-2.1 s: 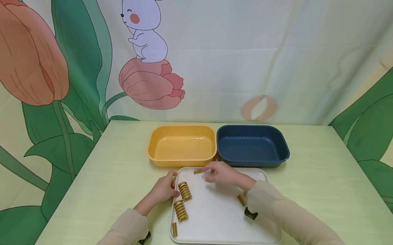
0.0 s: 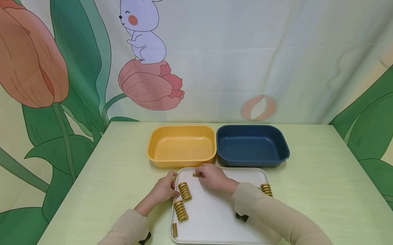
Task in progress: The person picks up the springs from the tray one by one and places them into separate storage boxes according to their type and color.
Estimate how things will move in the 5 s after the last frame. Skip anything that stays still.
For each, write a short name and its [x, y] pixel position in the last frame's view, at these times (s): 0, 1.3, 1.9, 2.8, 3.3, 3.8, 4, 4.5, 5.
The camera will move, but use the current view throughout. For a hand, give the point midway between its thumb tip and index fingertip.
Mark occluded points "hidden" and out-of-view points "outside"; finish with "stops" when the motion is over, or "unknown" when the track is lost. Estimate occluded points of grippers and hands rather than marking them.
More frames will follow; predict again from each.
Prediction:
small gold spring: [197, 175] [200, 177] [203, 176] [205, 171] [209, 165] [213, 161] [215, 160] [218, 158] [223, 154]
right hand: [194, 170] [198, 170] [199, 170] [202, 165] [204, 161] [208, 158] [209, 157] [213, 154] [217, 151]

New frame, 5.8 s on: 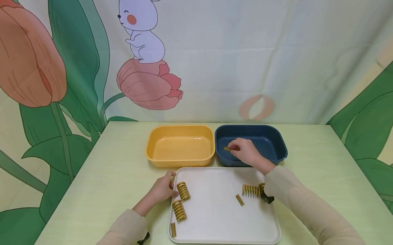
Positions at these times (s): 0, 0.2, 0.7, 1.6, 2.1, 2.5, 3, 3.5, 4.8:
small gold spring: [228, 149] [229, 148] [231, 147] [234, 147] [236, 148] [236, 147] [237, 146] [237, 148] [238, 151]
right hand: [221, 147] [222, 146] [224, 146] [227, 146] [229, 146] [229, 146] [229, 145] [230, 146] [233, 146]

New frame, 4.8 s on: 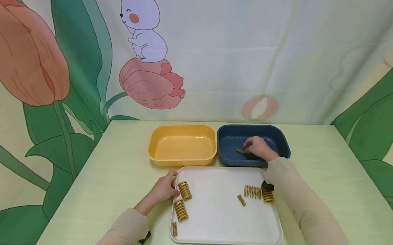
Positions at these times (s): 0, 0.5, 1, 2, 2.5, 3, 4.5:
right hand: [235, 146] [237, 145] [240, 146] [241, 151] [240, 157] [241, 162] [241, 176]

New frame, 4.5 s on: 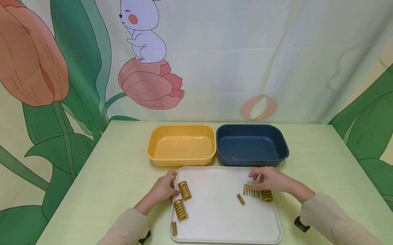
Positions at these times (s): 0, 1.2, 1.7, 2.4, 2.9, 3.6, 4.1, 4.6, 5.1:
large gold spring: [252, 191] [252, 190] [252, 190] [250, 189] [249, 187] [248, 184] [246, 179] [244, 174] [242, 169]
right hand: [240, 176] [241, 182] [242, 183] [241, 182] [241, 180] [240, 176] [237, 172] [235, 169] [234, 165]

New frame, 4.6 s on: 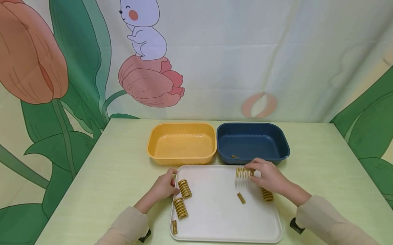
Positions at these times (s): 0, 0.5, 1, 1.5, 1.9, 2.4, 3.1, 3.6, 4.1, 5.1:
large gold spring: [245, 173] [243, 168] [240, 164] [238, 160] [235, 158] [230, 154] [222, 150] [217, 148] [212, 147] [205, 145]
right hand: [236, 167] [234, 164] [232, 161] [230, 157] [227, 154] [222, 151] [215, 148] [211, 146] [207, 144] [200, 143]

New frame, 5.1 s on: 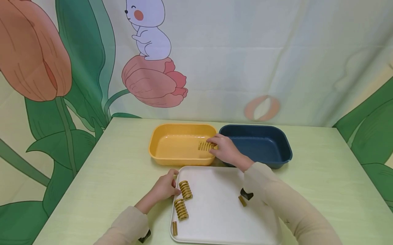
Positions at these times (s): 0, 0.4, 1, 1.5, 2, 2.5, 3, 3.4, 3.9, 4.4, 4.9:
large gold spring: [207, 146] [204, 146] [201, 146] [197, 147] [194, 147] [193, 148] [193, 150] [193, 151] [193, 152] [193, 154] [193, 158]
right hand: [202, 144] [200, 144] [197, 144] [194, 145] [191, 144] stops

